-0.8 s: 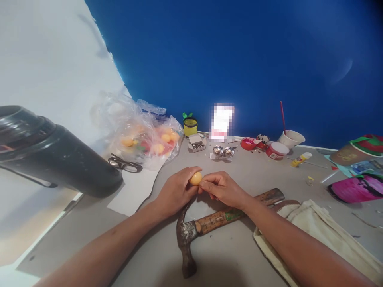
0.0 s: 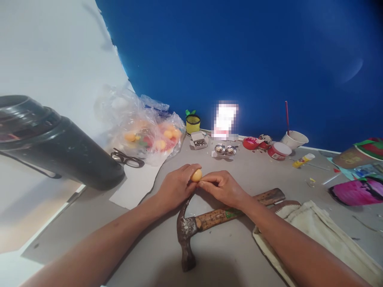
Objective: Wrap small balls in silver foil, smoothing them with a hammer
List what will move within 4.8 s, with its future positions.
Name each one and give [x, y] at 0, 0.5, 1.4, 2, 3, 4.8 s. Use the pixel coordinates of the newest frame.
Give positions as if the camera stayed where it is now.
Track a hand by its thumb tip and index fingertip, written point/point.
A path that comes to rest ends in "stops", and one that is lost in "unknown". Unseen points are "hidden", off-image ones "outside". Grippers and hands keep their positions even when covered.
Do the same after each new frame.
left hand: [195, 182]/[201, 171] [200, 177]/[201, 179] [198, 184]/[201, 176] [200, 187]/[203, 175] [203, 186]/[206, 175] [204, 176]/[209, 175]
right hand: [200, 183]/[208, 195] [202, 178]/[208, 190] [207, 175]/[199, 171] [207, 173]/[203, 174] [204, 173]/[203, 177] [202, 168]/[205, 178]

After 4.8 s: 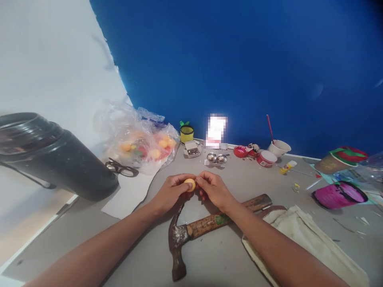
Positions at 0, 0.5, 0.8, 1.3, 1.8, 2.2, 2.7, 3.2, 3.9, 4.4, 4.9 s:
small yellow ball: [190, 185] [180, 171] [178, 171] [185, 175] [184, 176] [182, 175] [175, 169] [174, 171] hidden hidden [189, 149]
claw hammer with wooden handle: [208, 224] [208, 224] [213, 199] [225, 173] [226, 176] [223, 177] [218, 194] [216, 208] stops
silver thumbtack: hidden [180, 169] [180, 170] [187, 173] [185, 174] [181, 171] [177, 167] hidden hidden hidden hidden
left hand: [196, 184]/[201, 183] [186, 176]/[184, 164] [183, 177]/[182, 166] [189, 182]/[189, 178] [189, 182]/[191, 174] [189, 184]/[188, 180] [181, 175]/[181, 165] [182, 172]/[179, 167] [193, 153]/[195, 156] [194, 145]/[194, 148] [199, 152]/[197, 155]
right hand: [193, 176]/[197, 186] [202, 243]/[199, 224] [202, 205]/[205, 201] [211, 173]/[207, 168] [211, 174]/[207, 167] [208, 176]/[204, 171] [205, 196]/[210, 197] [196, 205]/[200, 206] [193, 192]/[197, 190] [196, 194]/[198, 195] [197, 182]/[197, 187]

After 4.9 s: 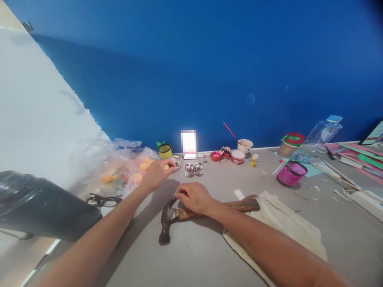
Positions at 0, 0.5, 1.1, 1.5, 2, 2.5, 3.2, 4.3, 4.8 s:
small yellow ball: [166, 167] [168, 178] [171, 194] [171, 193] [172, 194] [173, 196] [173, 196] [166, 189] [167, 190]
claw hammer with wooden handle: [196, 211] [196, 211] [196, 211] [196, 211] [196, 211] [196, 211] [196, 211] [200, 214] [204, 181]
silver thumbtack: hidden hidden hidden [172, 195] [174, 196] [176, 196] [176, 197] [167, 189] hidden
silver thumbtack: hidden hidden [181, 187] [176, 190] [176, 192] [178, 193] [177, 194] [170, 187] hidden
left hand: [176, 167]/[175, 170] [174, 200]/[175, 204] [173, 199]/[175, 189] [175, 196]/[175, 187] [178, 198]/[179, 188] [179, 200]/[180, 190] [180, 200]/[180, 191] [171, 194]/[169, 182] [173, 193]/[174, 183]
right hand: [178, 195]/[179, 199] [173, 200]/[177, 200] [177, 186]/[181, 189] [176, 190]/[178, 189] [175, 194]/[178, 192] [176, 194]/[180, 193] [174, 194]/[180, 193] [185, 229]/[186, 215] [191, 181]/[191, 180]

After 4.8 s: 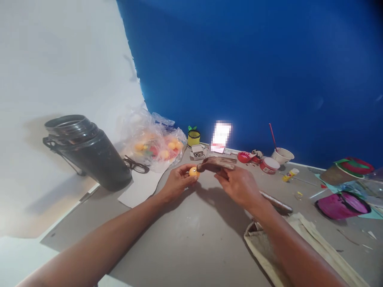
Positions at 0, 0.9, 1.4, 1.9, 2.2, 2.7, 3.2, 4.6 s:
small yellow ball: [194, 173] [191, 171] [187, 157] hidden hidden hidden [197, 176] [198, 177]
claw hammer with wooden handle: [233, 177] [236, 182] [225, 208] [220, 206] [220, 205] [221, 205] [224, 211] [223, 212]
left hand: [200, 178]/[200, 169] [195, 177]/[194, 171] [198, 158]/[194, 163] [199, 157]/[199, 158] [200, 156]/[199, 156] [200, 151]/[201, 153] [198, 182]/[200, 185] [207, 187]/[207, 176]
right hand: [220, 173]/[218, 171] [218, 184]/[219, 179] [205, 208]/[206, 208] [200, 214]/[204, 207] [200, 214]/[203, 206] [200, 215]/[203, 206] [204, 215]/[209, 213] [207, 175]/[212, 178]

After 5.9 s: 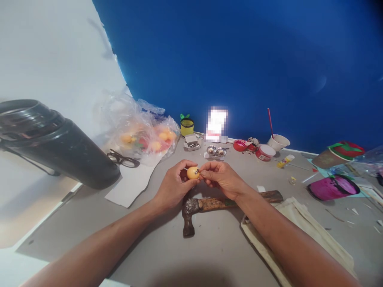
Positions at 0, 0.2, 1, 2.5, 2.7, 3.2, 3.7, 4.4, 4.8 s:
small yellow ball: [193, 173] [192, 173] [187, 164] [185, 164] [183, 161] [184, 162] [186, 163] [191, 166] [193, 170]
claw hammer with wooden handle: [218, 203] [218, 203] [218, 203] [229, 187] [218, 203] [211, 206] stops
silver thumbtack: [199, 171] [199, 172] [190, 161] hidden hidden hidden hidden hidden hidden
silver thumbtack: hidden hidden [197, 175] [197, 175] [197, 175] [197, 175] [198, 174] [199, 172] [204, 169]
left hand: [199, 180]/[197, 170] [200, 180]/[196, 171] [193, 172]/[190, 159] [190, 171]/[188, 159] [190, 169]/[186, 157] [191, 169]/[187, 158] [191, 169]/[188, 159] [197, 176]/[196, 161] [199, 178]/[197, 163]
right hand: [198, 173]/[200, 173] [198, 173]/[200, 174] [205, 219]/[205, 205] [207, 185]/[214, 185] [199, 212]/[201, 204] [191, 210]/[194, 210] [201, 176]/[199, 179] [200, 171]/[203, 172] [204, 166]/[206, 169]

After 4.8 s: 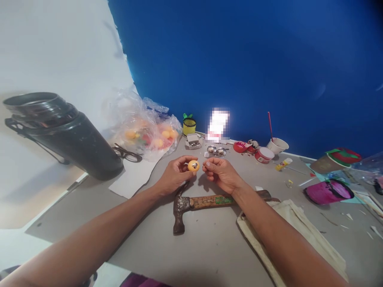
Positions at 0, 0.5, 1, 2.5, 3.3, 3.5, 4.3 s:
small yellow ball: [193, 167] [194, 167] [194, 168] [187, 161] [189, 167] [181, 157] [185, 168]
claw hammer with wooden handle: [210, 202] [210, 202] [210, 202] [233, 161] [229, 166] [231, 169] [216, 201]
left hand: [198, 174]/[197, 161] [199, 175]/[198, 162] [200, 176]/[198, 162] [193, 168]/[194, 160] [194, 170]/[194, 164] [186, 162]/[182, 156] [186, 174]/[188, 172]
right hand: [204, 163]/[205, 166] [200, 168]/[202, 170] [199, 168]/[201, 170] [216, 160]/[214, 157] [214, 163]/[212, 160] [213, 168]/[213, 162] [204, 215]/[208, 206]

